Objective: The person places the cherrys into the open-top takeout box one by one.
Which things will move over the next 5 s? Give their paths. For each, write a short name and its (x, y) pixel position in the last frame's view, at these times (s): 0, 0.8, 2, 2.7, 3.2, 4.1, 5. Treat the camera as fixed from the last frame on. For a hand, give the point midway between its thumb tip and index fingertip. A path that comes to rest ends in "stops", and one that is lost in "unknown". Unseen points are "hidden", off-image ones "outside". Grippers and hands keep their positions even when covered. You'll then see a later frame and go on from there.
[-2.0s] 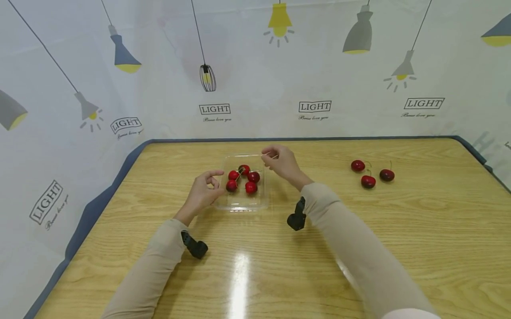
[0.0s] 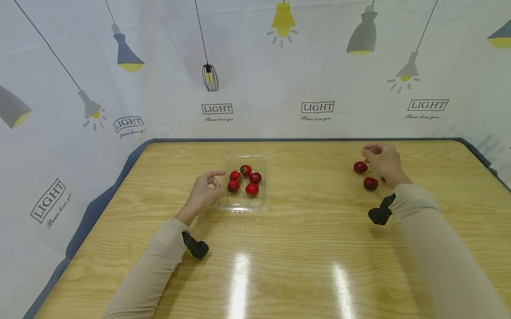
red cherry with stem: (390, 177) (390, 177) (390, 177) (390, 177) (389, 178) (385, 170) (363, 163)
right hand: (358, 150) (382, 150) (385, 161) (382, 164) (385, 164) (386, 158) (362, 150)

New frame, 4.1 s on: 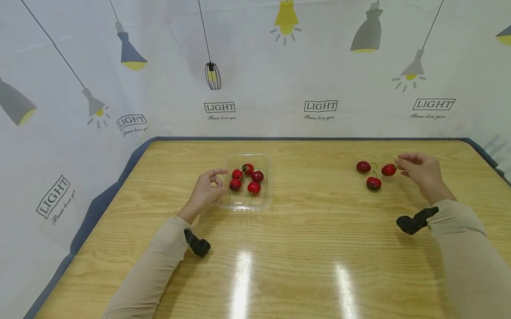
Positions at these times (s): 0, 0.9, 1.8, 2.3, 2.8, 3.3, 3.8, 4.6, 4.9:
red cherry with stem: (389, 170) (366, 163) (331, 166) (314, 164) (298, 160) (279, 164) (264, 170) (244, 183) (239, 188)
right hand: (390, 158) (365, 150) (333, 151) (316, 150) (299, 146) (281, 150) (264, 156) (245, 170) (241, 174)

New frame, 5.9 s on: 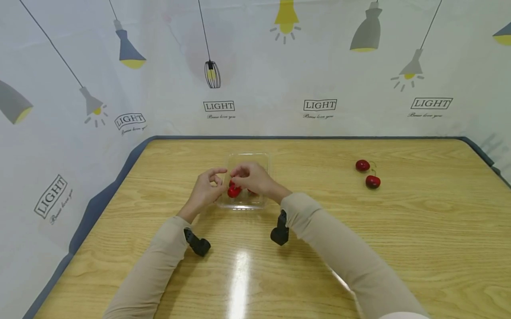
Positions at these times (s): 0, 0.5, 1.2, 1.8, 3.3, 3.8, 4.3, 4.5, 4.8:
red cherry with stem: (234, 191) (232, 193) (238, 196) (244, 202) stops
right hand: (234, 177) (233, 178) (234, 178) (241, 171) (308, 161) (333, 157) (361, 156) (365, 159) (365, 163)

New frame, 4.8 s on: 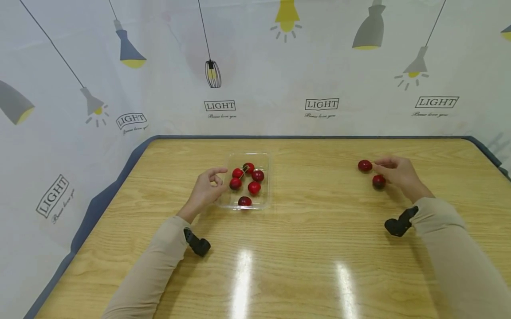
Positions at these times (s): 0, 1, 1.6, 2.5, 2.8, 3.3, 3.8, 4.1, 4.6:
red cherry with stem: (378, 182) (376, 183) (382, 185) (369, 183) (357, 183) (333, 179) (306, 172) (293, 169) (270, 177)
right hand: (368, 163) (369, 170) (371, 168) (365, 160) (352, 160) (331, 157) (305, 154) (292, 151) (267, 155)

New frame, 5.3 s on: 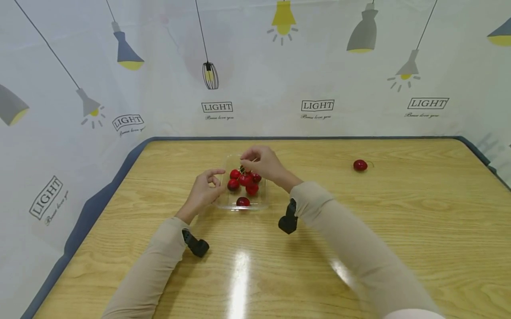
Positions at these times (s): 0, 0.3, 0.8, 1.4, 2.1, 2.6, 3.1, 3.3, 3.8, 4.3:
red cherry with stem: (245, 180) (241, 185) (239, 189) stops
right hand: (243, 161) (239, 166) (237, 170) (240, 169) (281, 154) (336, 145) (361, 152) (366, 156) (368, 160) (366, 164)

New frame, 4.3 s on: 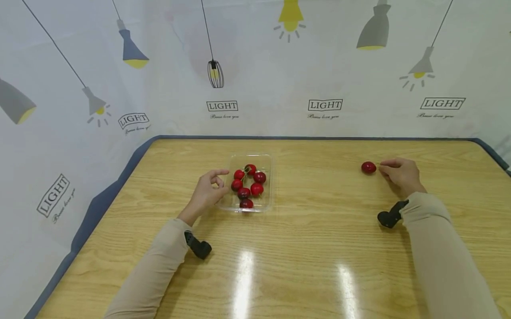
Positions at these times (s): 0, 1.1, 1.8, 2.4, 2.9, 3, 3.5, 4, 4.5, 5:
red cherry with stem: (368, 167) (371, 164) (346, 162) (310, 160) (276, 158) (269, 161) (253, 170) (249, 176) (249, 178) (251, 182)
right hand: (375, 166) (368, 153) (345, 148) (309, 148) (275, 147) (269, 148) (252, 157) (249, 163) stops

